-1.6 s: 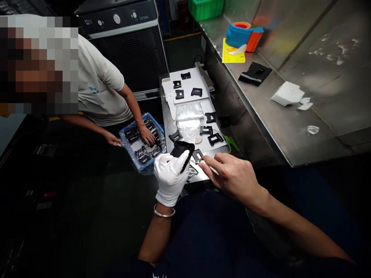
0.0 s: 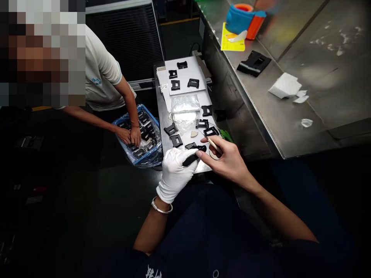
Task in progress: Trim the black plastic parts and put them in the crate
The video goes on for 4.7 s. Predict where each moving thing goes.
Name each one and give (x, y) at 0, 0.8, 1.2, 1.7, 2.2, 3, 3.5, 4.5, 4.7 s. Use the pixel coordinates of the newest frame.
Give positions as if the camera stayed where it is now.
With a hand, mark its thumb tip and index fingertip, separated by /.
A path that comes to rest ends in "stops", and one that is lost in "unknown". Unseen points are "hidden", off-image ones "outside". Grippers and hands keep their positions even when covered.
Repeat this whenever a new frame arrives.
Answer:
black plastic part: (194, 156) (191, 155) (191, 155) (189, 156) (189, 156) (190, 155) (189, 157) (184, 147) (187, 146)
cream-handled trimming knife: (213, 144) (219, 149) (207, 161) (216, 154) (219, 146) (217, 146) (213, 148) (201, 151) (197, 154)
left hand: (198, 157)/(196, 149) (198, 157)/(194, 149) (196, 157)/(195, 150) (199, 158)/(197, 150) (199, 159)/(196, 152) (198, 157)/(196, 154) (196, 156)/(199, 155) (189, 155)/(189, 138) (191, 154)/(188, 141)
right hand: (201, 154)/(202, 145) (206, 154)/(204, 148) (202, 162)/(193, 158) (202, 158)/(204, 159) (203, 151)/(202, 149) (202, 150)/(203, 151) (199, 153)/(201, 154) (201, 153)/(203, 156) (198, 155)/(198, 155)

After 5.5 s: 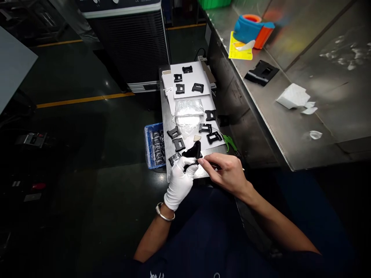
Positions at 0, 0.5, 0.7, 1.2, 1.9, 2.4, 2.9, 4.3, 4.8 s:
black plastic part: (192, 153) (195, 155) (196, 157) (198, 156) (181, 158) (184, 160) (188, 162) stops
cream-handled trimming knife: (209, 164) (216, 157) (220, 153) (218, 149) (200, 171) (201, 171) (204, 164) (210, 162) (207, 161)
left hand: (196, 164)/(195, 164) (197, 168)/(198, 168) (197, 171)/(199, 171) (200, 168)/(199, 165) (191, 165)/(179, 145) (192, 167)/(181, 146) (193, 167)/(187, 148) (193, 168)/(187, 147) (195, 168)/(191, 149)
right hand: (201, 162)/(203, 166) (205, 152)/(206, 157) (208, 148)/(209, 153) (207, 150)/(205, 147) (193, 168)/(197, 173) (192, 168)/(197, 173) (195, 160)/(201, 168) (199, 156)/(202, 161) (198, 157)/(201, 161)

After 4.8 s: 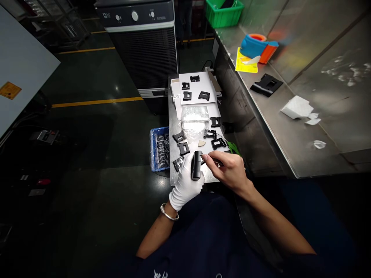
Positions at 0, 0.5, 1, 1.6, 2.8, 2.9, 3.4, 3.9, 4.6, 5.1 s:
black plastic part: (196, 165) (197, 166) (184, 161) (172, 163) hidden hidden hidden hidden (174, 153) (173, 150)
cream-handled trimming knife: (215, 162) (215, 162) (205, 174) (183, 173) (218, 153) stops
green air blow gun: (233, 148) (233, 148) (233, 148) (233, 148) (231, 151) (221, 162) (208, 172) (204, 175) (225, 143) (225, 143)
left hand: (201, 170)/(198, 151) (202, 172)/(198, 152) (192, 167)/(184, 147) (181, 169)/(174, 149) (178, 155)/(177, 159) (178, 158)/(178, 164) (175, 179)/(172, 187) (175, 175)/(173, 183) (161, 141)/(162, 151) (162, 139)/(165, 150)
right hand: (205, 159)/(208, 163) (205, 157)/(208, 162) (196, 170)/(197, 172) (178, 169)/(182, 171) (228, 159)/(233, 153) (223, 168)/(223, 162) (216, 176)/(213, 172) (213, 180)/(209, 175) (209, 138)/(206, 137) (181, 148)/(181, 151)

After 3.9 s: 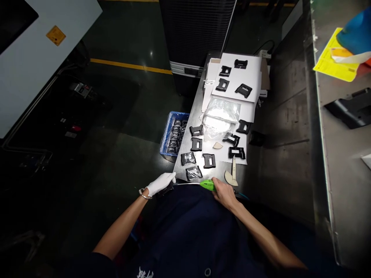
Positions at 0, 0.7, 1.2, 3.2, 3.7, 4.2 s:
green air blow gun: (208, 185) (248, 171) stops
left hand: (177, 173)/(173, 180) (173, 139)/(170, 151) (175, 138)/(174, 152) (188, 145)/(186, 146) (177, 142)/(186, 143) (174, 141)/(182, 145)
right hand: (214, 191)/(212, 184) (229, 151)/(226, 148) (191, 159)/(191, 162) (193, 150)/(188, 152) (195, 149)/(188, 149) (194, 150)/(190, 153)

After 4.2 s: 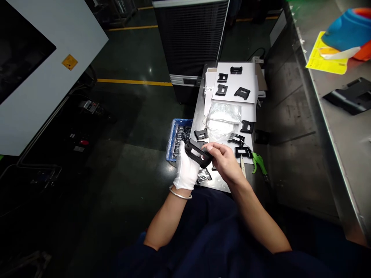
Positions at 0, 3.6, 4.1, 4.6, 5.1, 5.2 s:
black plastic part: (198, 154) hidden hidden hidden (95, 127) (98, 128)
clear plastic bag: hidden hidden hidden (163, 143) (102, 122) (104, 123)

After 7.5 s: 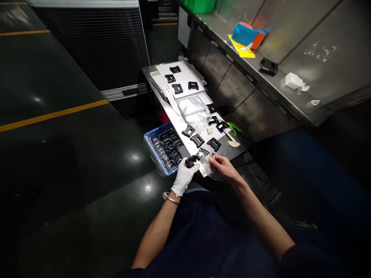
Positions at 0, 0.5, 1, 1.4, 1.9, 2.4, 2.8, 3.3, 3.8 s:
black plastic part: (191, 161) (196, 162) (185, 160) (192, 165) (193, 163) (193, 165) (199, 166) (197, 171) (195, 176)
clear plastic bag: (206, 166) (206, 168) (206, 163) (207, 166) (206, 167) (206, 166) (205, 168) (208, 166) (198, 177)
left hand: (201, 164)/(196, 160) (202, 166)/(197, 164) (191, 162)/(189, 158) (197, 172)/(199, 166) (194, 168)/(196, 158) (194, 170)/(194, 162) (196, 171)/(200, 165) (199, 174)/(198, 168) (200, 173)/(197, 173)
right hand: (208, 159)/(212, 166) (205, 163)/(208, 168) (207, 159)/(211, 164) (203, 165)/(205, 169) (208, 159)/(208, 164) (206, 160)/(207, 164) (208, 160)/(211, 166) (208, 162)/(210, 168) (206, 175)/(209, 179)

